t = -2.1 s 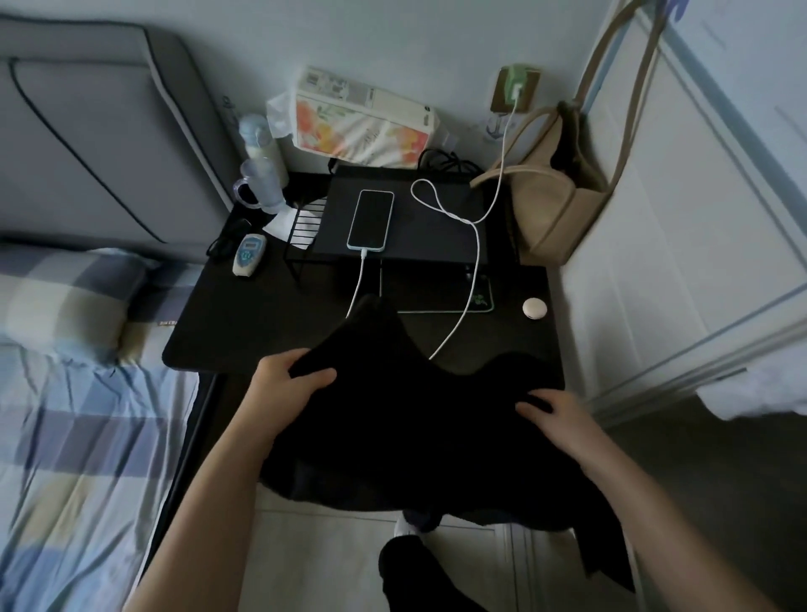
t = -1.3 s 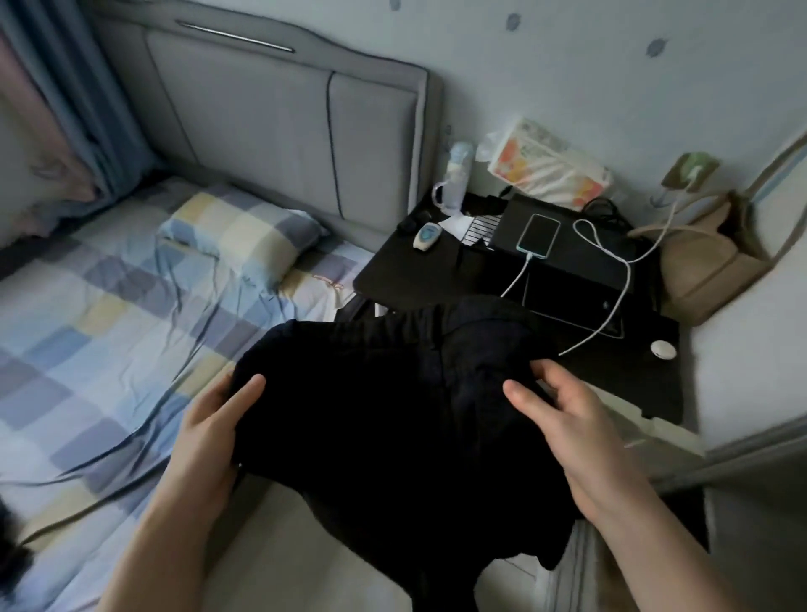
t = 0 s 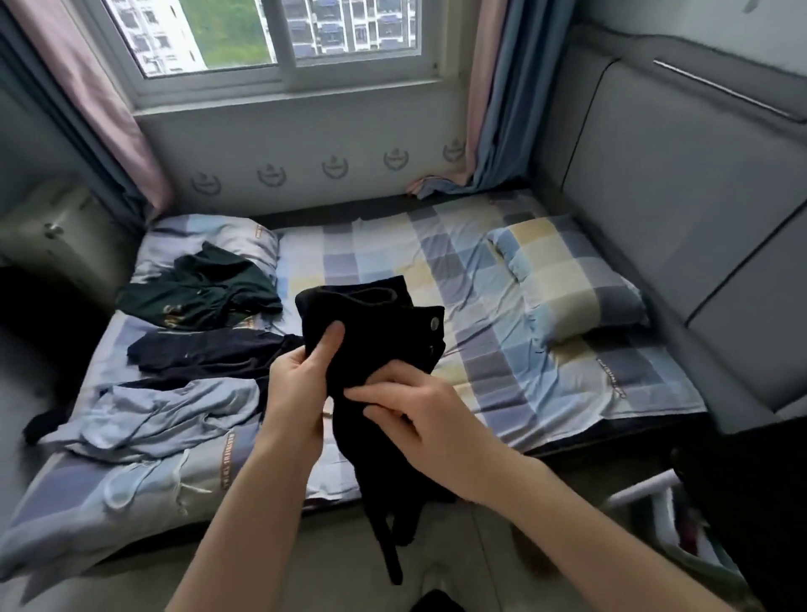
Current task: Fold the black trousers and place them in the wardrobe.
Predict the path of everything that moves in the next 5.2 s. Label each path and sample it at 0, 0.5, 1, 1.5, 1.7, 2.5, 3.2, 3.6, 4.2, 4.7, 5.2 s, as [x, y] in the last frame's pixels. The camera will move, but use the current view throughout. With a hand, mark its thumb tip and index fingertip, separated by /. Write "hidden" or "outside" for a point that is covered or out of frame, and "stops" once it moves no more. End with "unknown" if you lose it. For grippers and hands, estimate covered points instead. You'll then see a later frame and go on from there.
black trousers: [376, 397] [409, 376] [375, 358] [364, 354] [370, 357] [379, 379] [364, 296] [351, 314] [387, 338] [389, 345] [386, 347]
left hand: [344, 323]/[358, 347] [359, 285]/[368, 300] [254, 301]/[278, 316] [270, 353]/[264, 281] [238, 376]/[271, 358] [232, 363]/[236, 362] [260, 284]/[271, 264] [273, 327]/[277, 313] [350, 366]/[339, 371] [346, 394]/[349, 398] [318, 398]/[322, 399]
right hand: [368, 401]/[349, 387] [447, 350]/[420, 313] [472, 270]/[474, 268] [463, 286]/[450, 282] [458, 288]/[443, 285] [468, 273]/[468, 302] [451, 256]/[440, 245] [423, 287]/[426, 287] [426, 343]/[427, 343] [379, 382]/[380, 386] [389, 380]/[394, 386]

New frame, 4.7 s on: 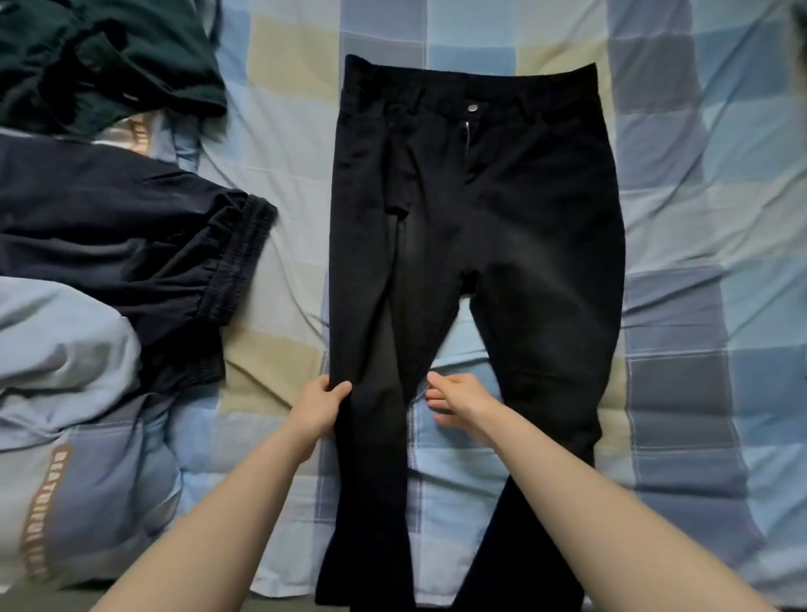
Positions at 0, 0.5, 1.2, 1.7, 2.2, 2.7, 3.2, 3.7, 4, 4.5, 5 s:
black trousers: [467, 280] [462, 288] [450, 299] [442, 314] [437, 290] [439, 309] [426, 360] [449, 340] [462, 355] [482, 363] [489, 377]
left hand: [346, 382]/[353, 386] [285, 374]/[290, 385] [320, 387]/[317, 362] [298, 402]/[299, 401] [327, 504]/[337, 495] [246, 541]/[250, 540] outside [385, 599]/[397, 588] [515, 575]/[516, 576] [533, 564]/[570, 589] [512, 594]/[514, 591]
right hand: [427, 375]/[428, 389] [448, 367]/[456, 381] [337, 180]/[322, 176] [346, 261]/[331, 231] [359, 453]/[363, 441] [337, 538]/[338, 528] outside [564, 537]/[591, 540] [556, 559]/[566, 553] [590, 542]/[571, 543] outside/[624, 611]

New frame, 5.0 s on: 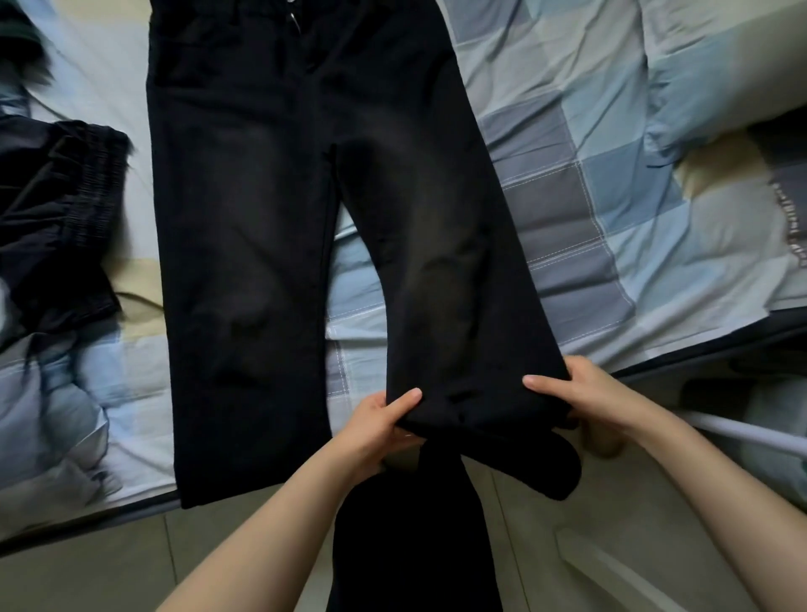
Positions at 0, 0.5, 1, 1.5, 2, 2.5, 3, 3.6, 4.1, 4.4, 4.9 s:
black trousers: [335, 196] [339, 192] [341, 186] [341, 168] [340, 163] [320, 176] [227, 216] [225, 227] [259, 242] [261, 241] [258, 234]
left hand: [421, 393]/[430, 398] [450, 442]/[442, 432] [424, 298]/[426, 287] [470, 167]/[466, 205] [466, 217]/[469, 202] [412, 239]/[403, 237] [195, 271]/[212, 273] [167, 328]/[171, 325] [163, 183]/[182, 196] [172, 177]/[187, 188] [178, 182]/[187, 189]
right hand: [521, 382]/[513, 373] [581, 413]/[578, 403] [544, 267]/[550, 264] [503, 234]/[462, 208] [462, 98]/[461, 111] [371, 19]/[388, 10] [180, 22]/[199, 31] [141, 139]/[146, 122] [270, 110]/[305, 122] [307, 126]/[308, 128] [352, 154]/[345, 157]

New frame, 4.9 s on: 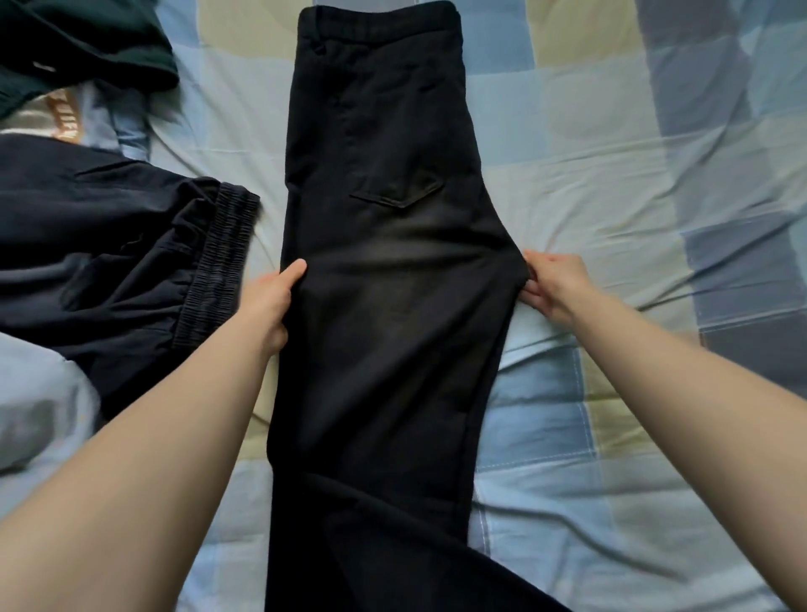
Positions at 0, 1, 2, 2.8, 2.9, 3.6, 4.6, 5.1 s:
black trousers: [391, 334] [385, 352] [390, 429] [382, 431] [382, 439] [374, 444] [377, 430] [371, 478]
left hand: [314, 265]/[319, 271] [324, 429]/[321, 424] [383, 582]/[356, 568] outside outside outside outside outside
right hand: [522, 255]/[517, 260] [452, 368]/[464, 377] outside outside outside outside outside outside

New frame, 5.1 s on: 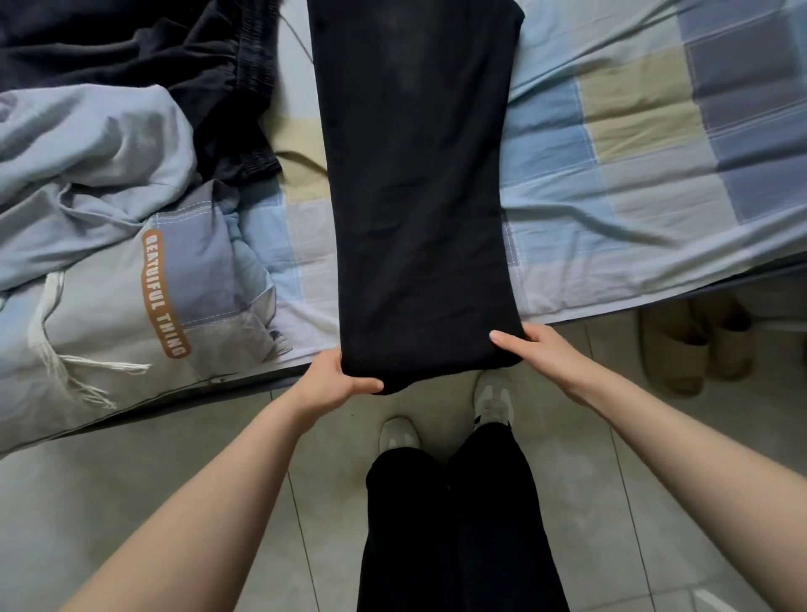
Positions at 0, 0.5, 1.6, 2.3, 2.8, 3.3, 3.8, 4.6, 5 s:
black trousers: [414, 132] [416, 147] [416, 71] [427, 96] [420, 122] [410, 99] [430, 150] [422, 93] [421, 99]
left hand: [382, 388]/[380, 356] [382, 444]/[385, 419] [353, 263]/[349, 262] [381, 335]/[359, 327] [371, 360]/[361, 364] [337, 350]/[352, 308] [369, 438]/[388, 410] [376, 185]/[367, 190] [391, 223]/[399, 238]
right hand: [489, 336]/[482, 336] [489, 426]/[478, 398] [514, 240]/[510, 244] [518, 312]/[519, 307] [511, 331]/[507, 327] [533, 326]/[516, 290] [598, 406]/[577, 383] [489, 148]/[493, 164] [508, 210]/[496, 208]

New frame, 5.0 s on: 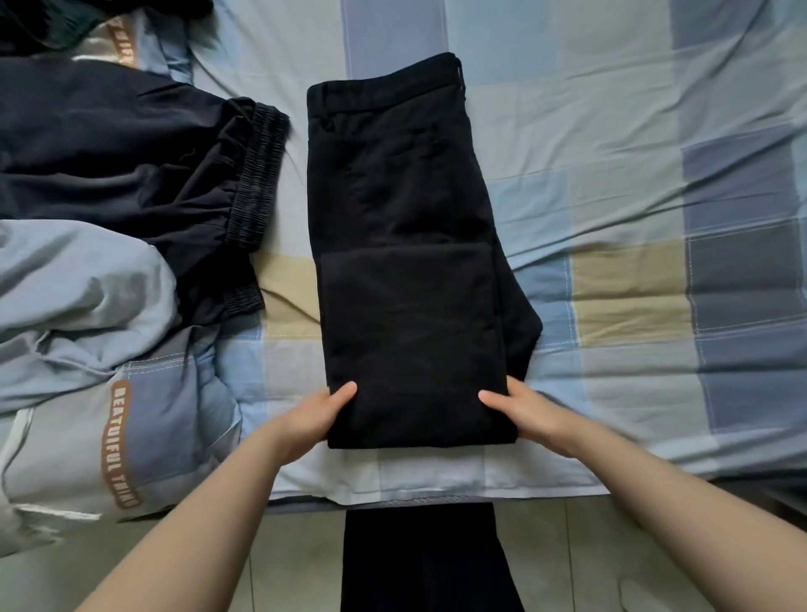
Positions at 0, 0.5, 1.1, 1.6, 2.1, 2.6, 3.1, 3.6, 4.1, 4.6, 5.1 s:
black trousers: [410, 259] [408, 262] [410, 264] [401, 258] [405, 259] [404, 257] [406, 297] [397, 257] [396, 262] [401, 318] [506, 488]
left hand: [360, 385]/[369, 390] [350, 296]/[333, 277] [444, 345]/[448, 332] [436, 315]/[439, 294] [335, 280]/[360, 239] [333, 295]/[379, 285] [358, 299]/[372, 294] [347, 342]/[352, 335] [343, 297]/[315, 287] [339, 333]/[303, 320] [283, 484]/[182, 377]
right hand: [476, 394]/[469, 375] [541, 338]/[548, 351] [502, 299]/[513, 303] [474, 266]/[457, 311] [534, 272]/[501, 240] [482, 279]/[443, 280] [471, 308]/[457, 258] [480, 257]/[474, 257] [465, 261]/[494, 226] [486, 300]/[505, 262] outside

